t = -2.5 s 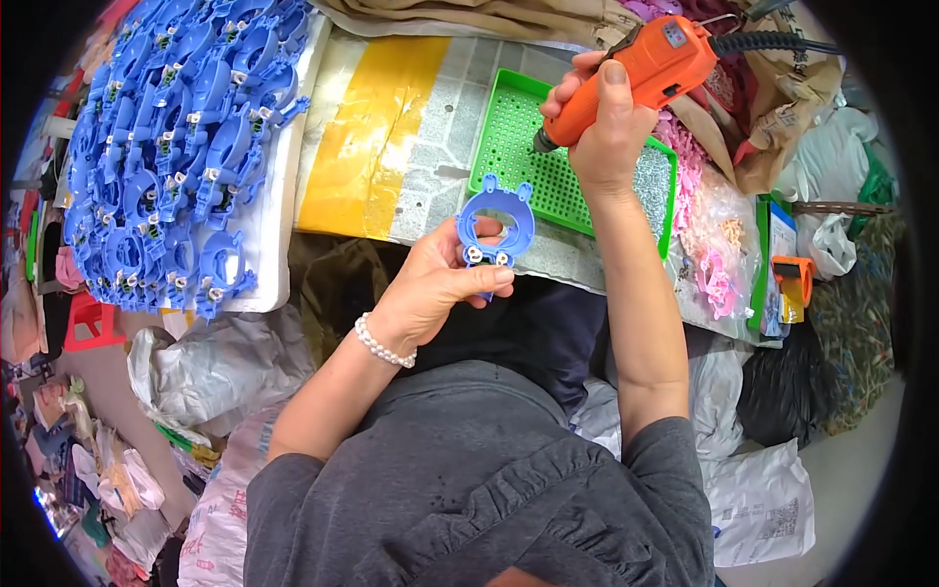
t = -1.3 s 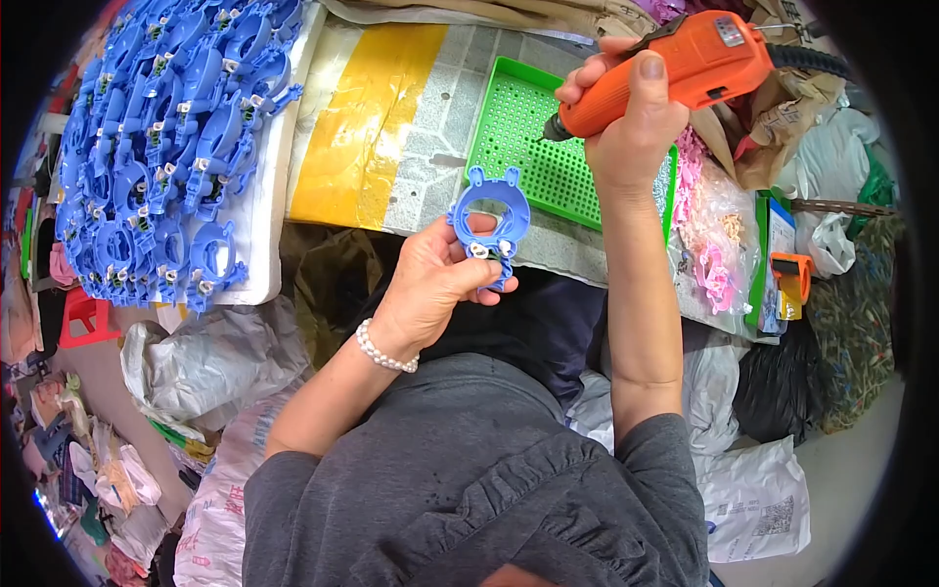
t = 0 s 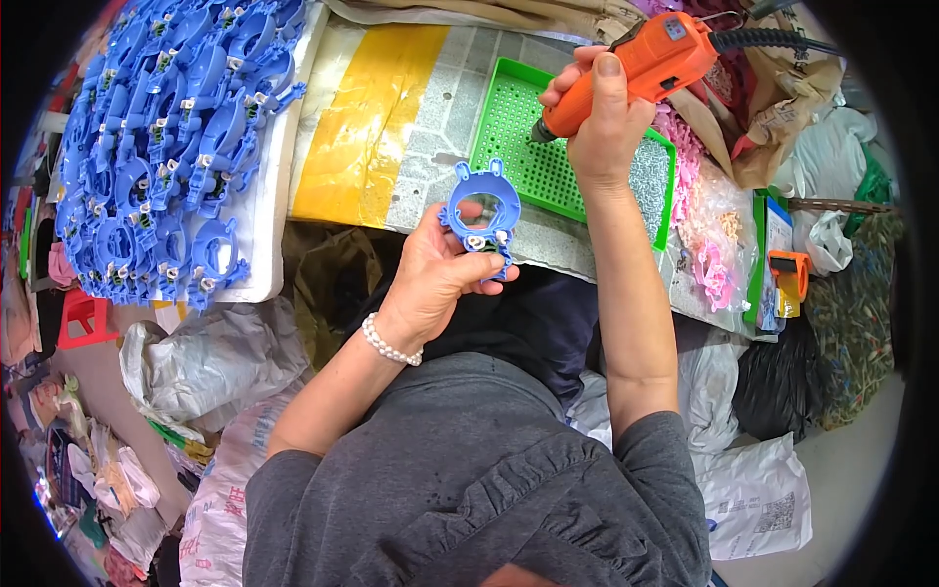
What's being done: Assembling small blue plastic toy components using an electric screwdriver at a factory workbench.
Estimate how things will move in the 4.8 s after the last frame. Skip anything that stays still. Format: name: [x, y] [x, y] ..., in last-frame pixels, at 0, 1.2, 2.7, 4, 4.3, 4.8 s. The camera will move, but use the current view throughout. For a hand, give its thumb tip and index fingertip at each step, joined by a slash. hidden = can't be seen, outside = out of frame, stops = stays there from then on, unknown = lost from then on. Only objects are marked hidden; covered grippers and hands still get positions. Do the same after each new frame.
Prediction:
orange electric screwdriver: [634, 76] [672, 206] [695, 120] [643, 85] [641, 85] [676, 107]
right hand: [601, 56]/[576, 55] [725, 233]/[601, 127] [718, 128]/[635, 69] [623, 71]/[589, 61] [610, 67]/[582, 61] [696, 102]/[622, 60]

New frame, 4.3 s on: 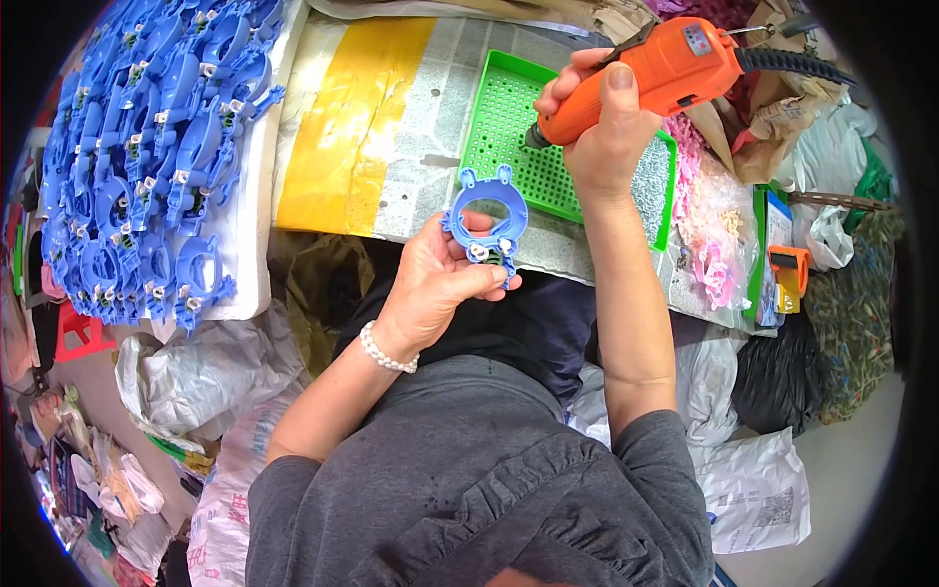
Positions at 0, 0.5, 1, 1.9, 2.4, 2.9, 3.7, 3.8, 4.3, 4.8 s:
orange electric screwdriver: [646, 81] [685, 107] [678, 246] [647, 256] [707, 254] [696, 229] [701, 211] [701, 213] [702, 204] [701, 135]
blue plastic toy shell: [487, 220] [487, 217] [490, 213] [488, 221] [380, 277] hidden hidden hidden hidden hidden
blue plastic toy shell: [198, 271] [198, 271] [198, 271] [198, 271] [198, 271] [198, 271] [198, 271] [204, 276] [196, 304] [412, 302]
left hand: [502, 268]/[488, 224] [501, 264]/[489, 225] [506, 261]/[498, 225] [516, 269]/[496, 235] [394, 304]/[373, 271] [363, 319]/[351, 297] [213, 312]/[176, 272] [215, 309]/[179, 269] [207, 337]/[181, 292] [430, 362]/[421, 259]
right hand: [612, 62]/[581, 54] [708, 104]/[626, 54] [745, 322]/[612, 140] [696, 313]/[575, 167] [796, 336]/[716, 161] [763, 279]/[674, 150] [731, 234]/[652, 137] [731, 232]/[651, 138] [724, 228]/[651, 137] [693, 137]/[638, 88]

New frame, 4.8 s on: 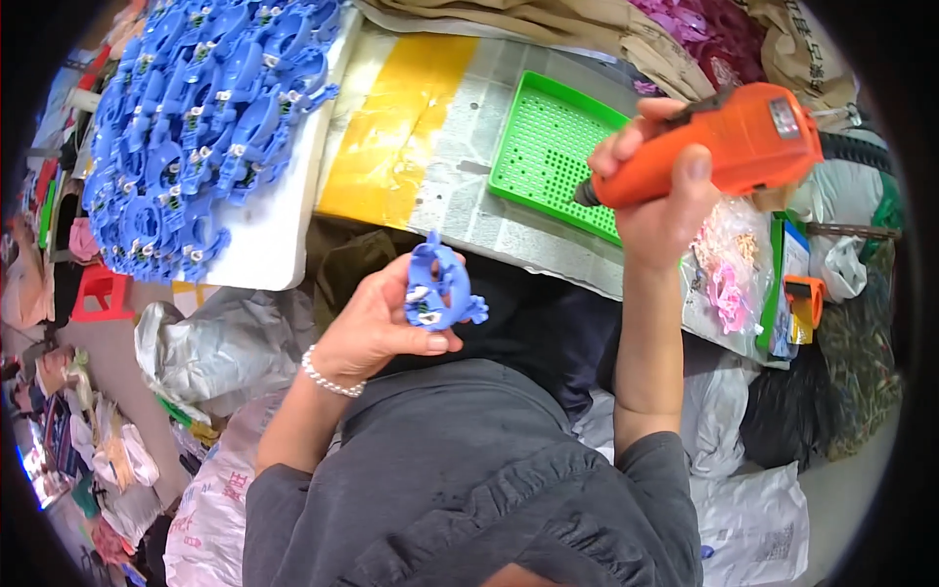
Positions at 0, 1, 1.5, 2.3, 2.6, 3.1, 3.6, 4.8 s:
orange electric screwdriver: [704, 147] [660, 115] [662, 112] [682, 233] [667, 215] [661, 225] [681, 128] [665, 119]
blue plastic toy shell: [439, 288] [497, 221] stops
left hand: [450, 344]/[451, 253] [510, 262]/[495, 212] [516, 254]/[501, 212] [513, 259]/[493, 221] stops
right hand: [695, 146]/[651, 106] [635, 97]/[618, 89] [637, 96]/[619, 87] [734, 308]/[625, 153] [708, 259]/[600, 144] [666, 252]/[576, 157] [665, 114]/[630, 92] [643, 103]/[619, 94]

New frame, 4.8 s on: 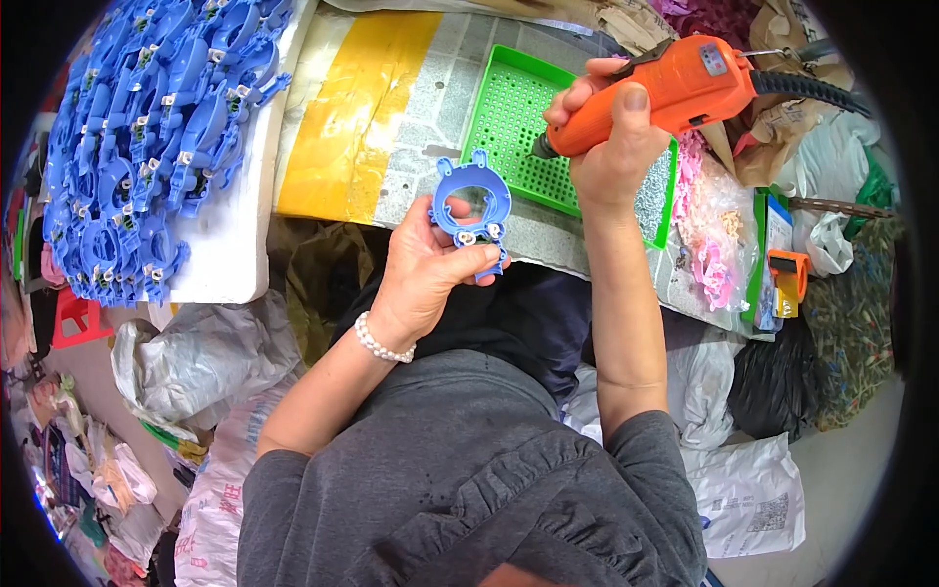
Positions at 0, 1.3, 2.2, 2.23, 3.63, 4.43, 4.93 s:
orange electric screwdriver: [653, 97] [654, 263] [691, 239] [689, 237] [678, 177] [673, 174] [694, 164]
blue plastic toy shell: [471, 210] [492, 222] [327, 283] [331, 287] hidden hidden hidden
blue plastic toy shell: hidden hidden hidden hidden [47, 200] [54, 173] [207, 158]
left hand: [494, 248]/[468, 209] [524, 263]/[491, 227] [343, 306]/[310, 273] [346, 310]/[305, 275] [54, 210]/[48, 205] [65, 192]/[58, 190] [199, 231]/[198, 129]
right hand: [629, 79]/[600, 69] [695, 314]/[575, 177] [769, 302]/[671, 148] [765, 299]/[664, 146] [684, 194]/[630, 120] [672, 191]/[624, 122] [706, 179]/[642, 103]

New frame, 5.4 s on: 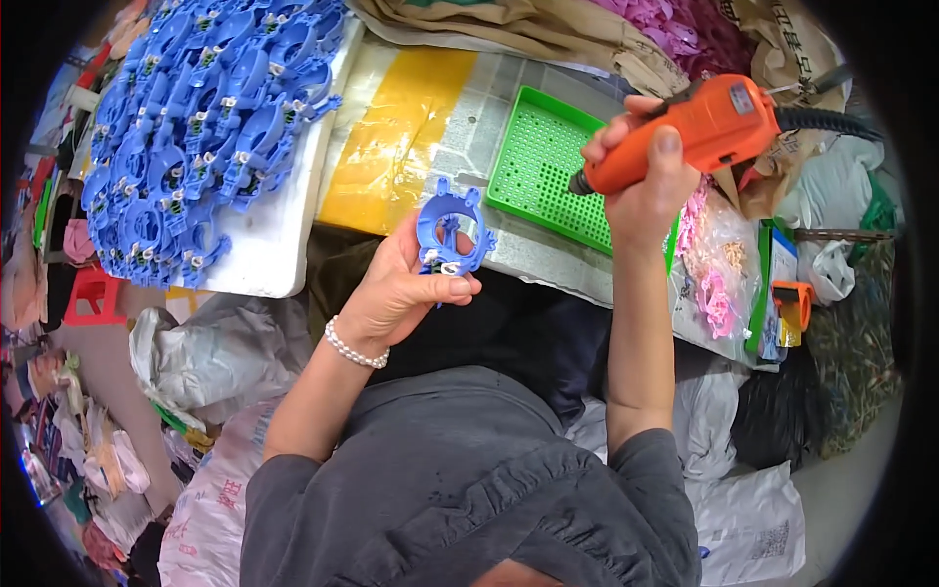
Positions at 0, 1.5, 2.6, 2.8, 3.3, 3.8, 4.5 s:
orange electric screwdriver: [681, 136] [668, 121] [638, 205] [630, 212] [646, 214] [662, 134] [650, 135]
blue plastic toy shell: [450, 236] [476, 229] [482, 226] [481, 226] [483, 223] [484, 242] [493, 235]
left hand: [468, 287]/[462, 221] [497, 263]/[479, 215] [505, 260]/[483, 218] [505, 261]/[481, 220] [505, 260]/[482, 218] [504, 271]/[484, 233] [508, 270]/[492, 226]
right hand: [666, 125]/[637, 103] [657, 108]/[620, 91] [663, 231]/[566, 148] [636, 237]/[557, 157] [663, 248]/[570, 144] [643, 120]/[615, 103] [628, 126]/[606, 111]

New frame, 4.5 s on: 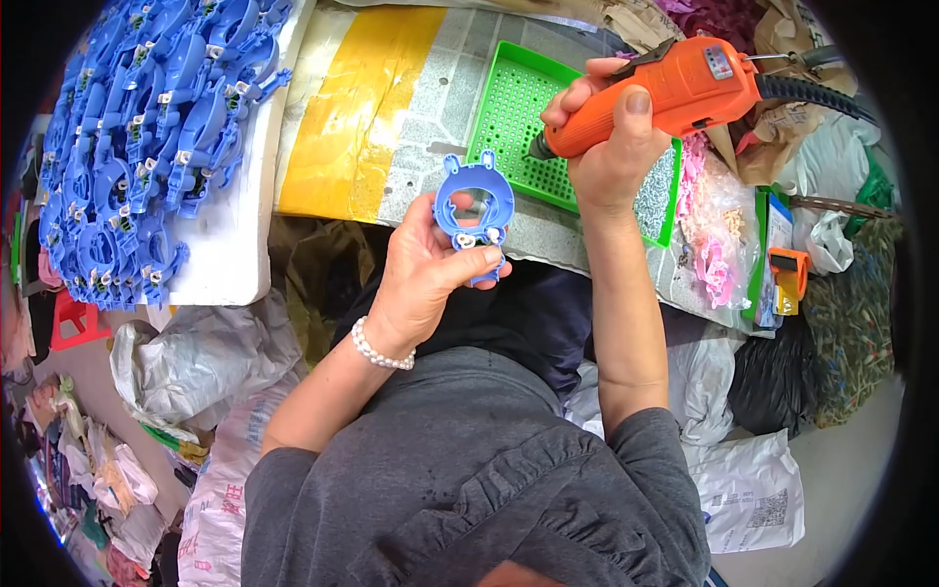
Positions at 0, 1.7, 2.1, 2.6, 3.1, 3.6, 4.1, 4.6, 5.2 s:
orange electric screwdriver: [654, 97] [662, 239] [654, 272] [711, 210] [698, 205] [695, 163] [687, 146] [674, 123] [674, 115]
blue plastic toy shell: [474, 210] [488, 210] [487, 212] [454, 261] [342, 289] hidden hidden hidden hidden
left hand: [494, 250]/[472, 200] [513, 257]/[484, 213] [515, 251]/[481, 211] [457, 300]/[432, 230] [346, 311]/[298, 278] [376, 307]/[366, 283] [340, 291]/[329, 262] [104, 162]/[97, 152] unknown
right hand: [630, 85]/[600, 68] [716, 301]/[578, 138] [667, 320]/[557, 175] [779, 290]/[683, 123] [767, 259]/[673, 116] [720, 183]/[643, 96] [694, 156]/[643, 96] [669, 122]/[633, 82] [666, 110]/[634, 77]

